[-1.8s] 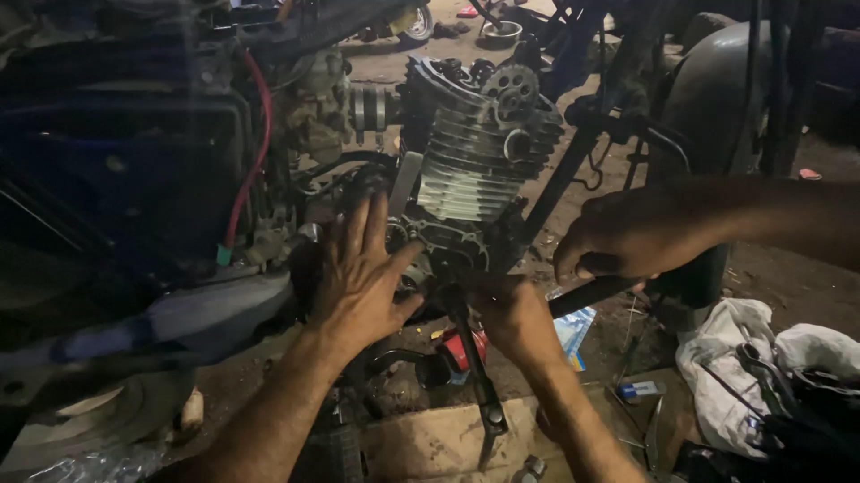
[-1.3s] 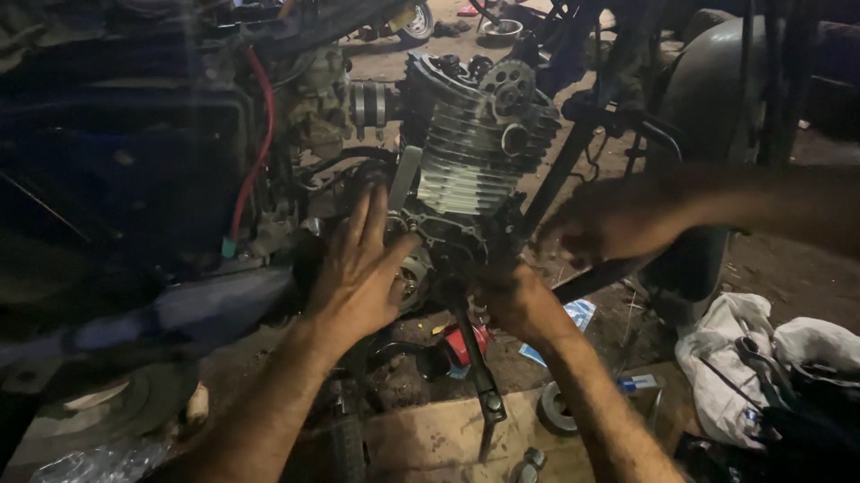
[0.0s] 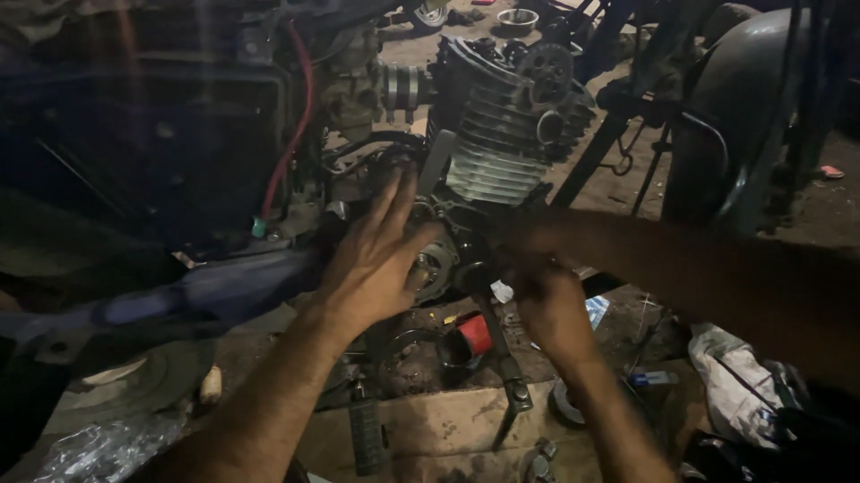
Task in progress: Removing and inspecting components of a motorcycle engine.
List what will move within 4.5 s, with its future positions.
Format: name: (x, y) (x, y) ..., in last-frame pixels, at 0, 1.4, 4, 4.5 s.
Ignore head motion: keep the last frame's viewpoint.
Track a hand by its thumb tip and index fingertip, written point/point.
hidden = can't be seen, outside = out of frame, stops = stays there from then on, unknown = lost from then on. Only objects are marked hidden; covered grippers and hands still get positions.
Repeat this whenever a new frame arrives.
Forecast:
right hand: (529, 293)/(502, 248) (553, 323)/(541, 311) (539, 343)/(513, 330) (547, 362)/(528, 347)

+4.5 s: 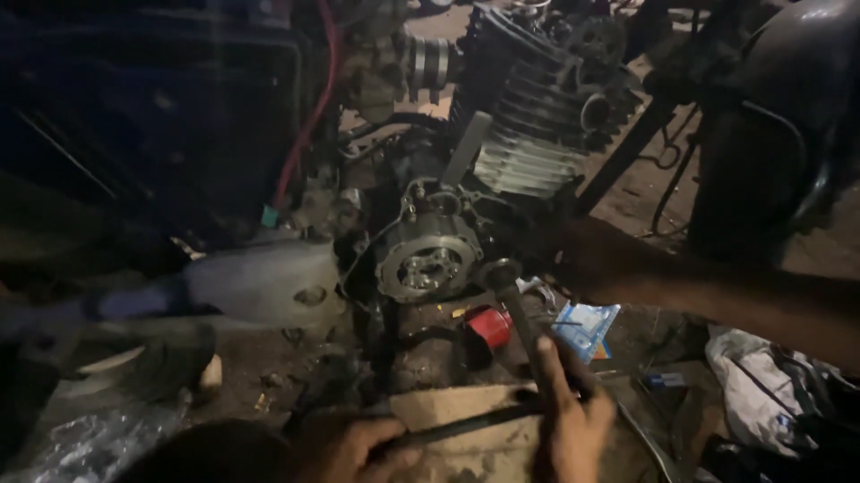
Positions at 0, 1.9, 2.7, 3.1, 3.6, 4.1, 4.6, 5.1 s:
T-handle socket wrench: (535, 369) (500, 397) (490, 372) (481, 382) (530, 305) (472, 396) (637, 295) (477, 399)
right hand: (566, 366)/(544, 348) (518, 408)/(511, 358) (522, 371)/(524, 313) (510, 374)/(502, 333) (500, 380)/(517, 371) (512, 368)/(504, 352) (520, 329)/(519, 324) (512, 382)/(496, 344)

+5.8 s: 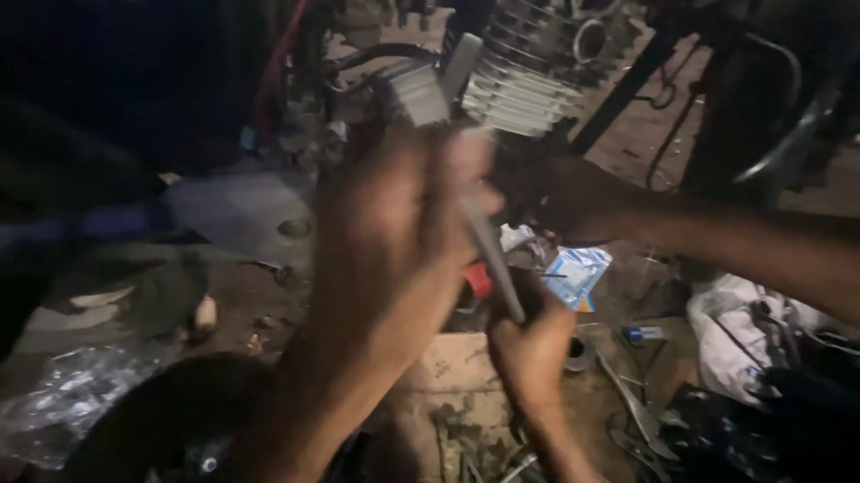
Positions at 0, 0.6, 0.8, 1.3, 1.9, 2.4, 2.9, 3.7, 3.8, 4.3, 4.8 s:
T-handle socket wrench: (500, 275) (590, 242) (468, 333) (456, 343) (584, 260) (519, 296) (471, 268) (467, 325) (470, 328) (533, 256) (498, 296)
left hand: (474, 134)/(486, 161) (661, 190)/(641, 174) (273, 320)/(317, 309) (334, 381)/(352, 380) (770, 99)/(752, 96) (467, 238)/(493, 218) (359, 194)/(391, 195) (287, 361)/(319, 352) (312, 377)/(331, 365) (550, 108)/(544, 121) (437, 267)/(457, 232)
right hand: (509, 307)/(503, 277) (518, 308)/(518, 291) (506, 323)/(503, 281) (511, 310)/(502, 293) (523, 275)/(526, 273) (518, 298)/(526, 257) (513, 280)/(504, 250) (514, 307)/(496, 273) (504, 303)/(495, 280) (506, 276)/(503, 258) (514, 310)/(511, 272)

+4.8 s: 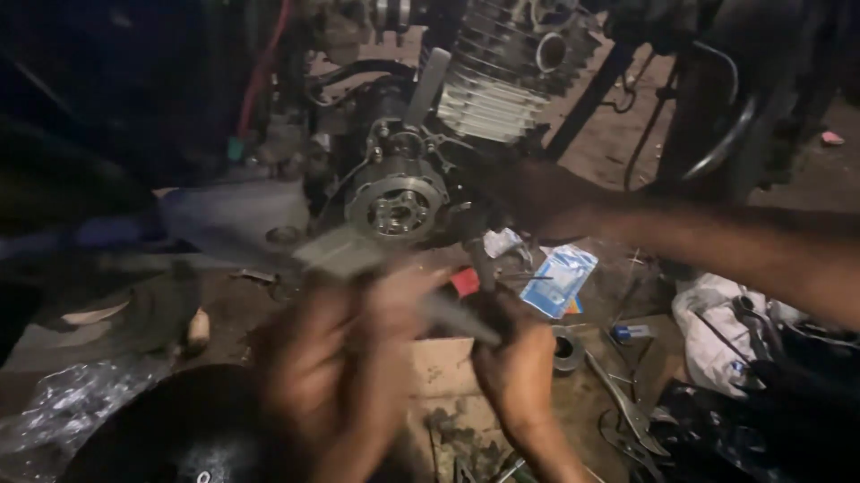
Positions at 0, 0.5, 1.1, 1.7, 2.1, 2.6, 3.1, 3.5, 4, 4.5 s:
T-handle socket wrench: (464, 322) (448, 371) (450, 362) (444, 326) (443, 320) (781, 109) (574, 290) (571, 278) (454, 358) (469, 354)
left hand: (393, 303)/(411, 271) (245, 383)/(293, 364) (261, 372)/(287, 364) (282, 285)/(308, 286) (303, 269)/(326, 264) (720, 169)/(687, 189) (454, 292)/(454, 284) (405, 234)/(427, 247) (325, 375)/(336, 370) (382, 403)/(358, 384)
right hand: (488, 333)/(483, 298) (481, 366)/(470, 322) (485, 352)/(473, 301) (483, 324)/(472, 287) (464, 316)/(470, 281) (496, 312)/(506, 288) (506, 281)/(492, 288) (499, 309)/(494, 274) (478, 349)/(482, 320) (490, 333)/(484, 314)

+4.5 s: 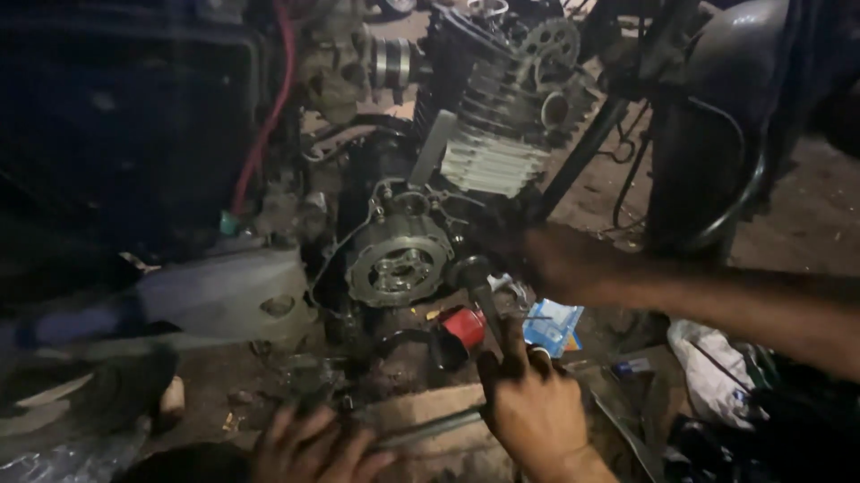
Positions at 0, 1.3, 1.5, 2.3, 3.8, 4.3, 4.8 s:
T-handle socket wrench: (477, 402) (554, 330) (575, 299) (563, 306) (560, 368) stops
left hand: (388, 461)/(361, 441) (858, 108)/(788, 112) (598, 217)/(575, 214) (360, 384)/(361, 381) (514, 391)/(505, 365) (518, 399)/(502, 359) (498, 374)/(507, 359)
right hand: (498, 380)/(490, 360) (526, 325)/(512, 333) (524, 313)/(511, 303) (505, 300)/(491, 296) (762, 85)/(730, 89) (703, 103)/(652, 117) (692, 147)/(646, 154)

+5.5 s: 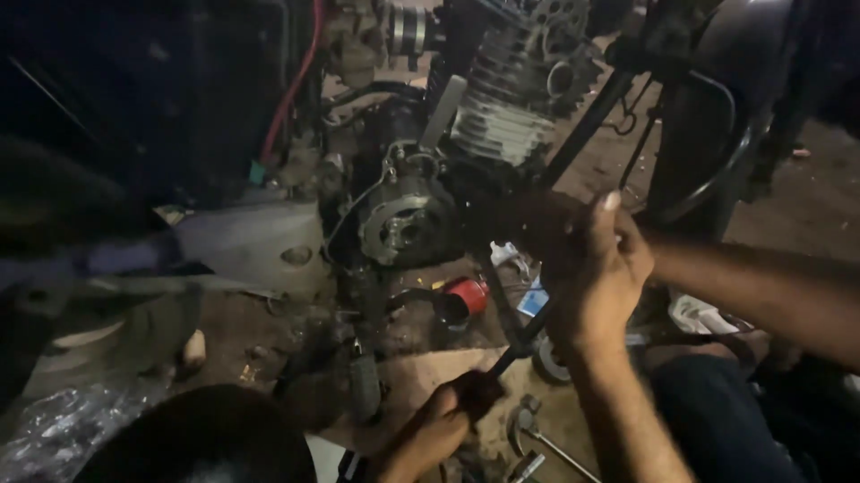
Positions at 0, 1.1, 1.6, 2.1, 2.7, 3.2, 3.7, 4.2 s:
T-handle socket wrench: (519, 338) (512, 354) (510, 346) (519, 339) (503, 321) (532, 367) (529, 366) (530, 360)
left hand: (477, 397)/(485, 383) (466, 388)/(462, 370) (351, 321)/(351, 313) (515, 278)/(502, 285) (763, 316)/(770, 284) (318, 326)/(303, 352) (288, 302)/(295, 321) (294, 310)/(298, 334)
right hand: (620, 202)/(580, 221) (514, 260)/(492, 235) (512, 260)/(473, 221) (513, 266)/(479, 231) (526, 253)/(481, 208) (528, 266)/(506, 252) (513, 247)/(482, 224) (527, 256)/(476, 218)

